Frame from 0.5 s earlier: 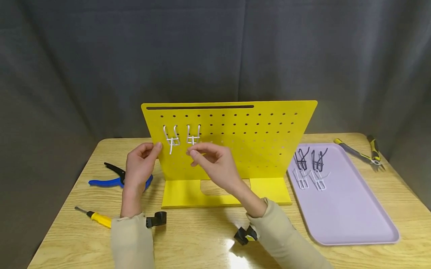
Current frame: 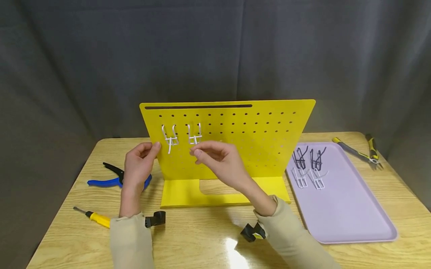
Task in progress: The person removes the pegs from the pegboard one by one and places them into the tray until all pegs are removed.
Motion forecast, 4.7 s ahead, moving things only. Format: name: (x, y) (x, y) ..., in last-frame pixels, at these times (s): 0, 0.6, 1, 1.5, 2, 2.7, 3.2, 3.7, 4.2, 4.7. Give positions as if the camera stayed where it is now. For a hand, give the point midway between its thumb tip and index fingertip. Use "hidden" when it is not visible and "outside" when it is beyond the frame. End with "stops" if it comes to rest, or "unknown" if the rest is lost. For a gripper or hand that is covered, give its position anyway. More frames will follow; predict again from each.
white wire peg hook: (195, 137) (219, 147) (243, 154) (276, 160) (307, 161) (346, 171) (344, 178) stops
right hand: (196, 152) (221, 158) (244, 164) (276, 167) (305, 165) (343, 169) (344, 169) (341, 167) (341, 164) (331, 150)

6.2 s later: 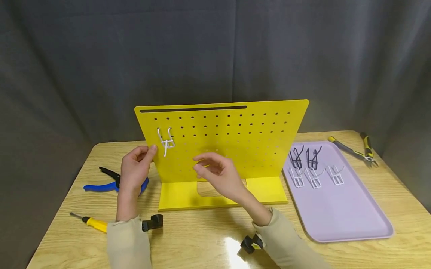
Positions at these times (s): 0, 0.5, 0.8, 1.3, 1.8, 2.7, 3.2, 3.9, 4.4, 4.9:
white wire peg hook: (166, 141) (166, 141) (166, 141) (165, 142) (162, 142) (225, 154) (255, 155) (301, 176) (312, 196) (313, 199)
right hand: (199, 162) (170, 154) (165, 156) (165, 156) (166, 155) (227, 162) (256, 161) (301, 175) (313, 189) (314, 192)

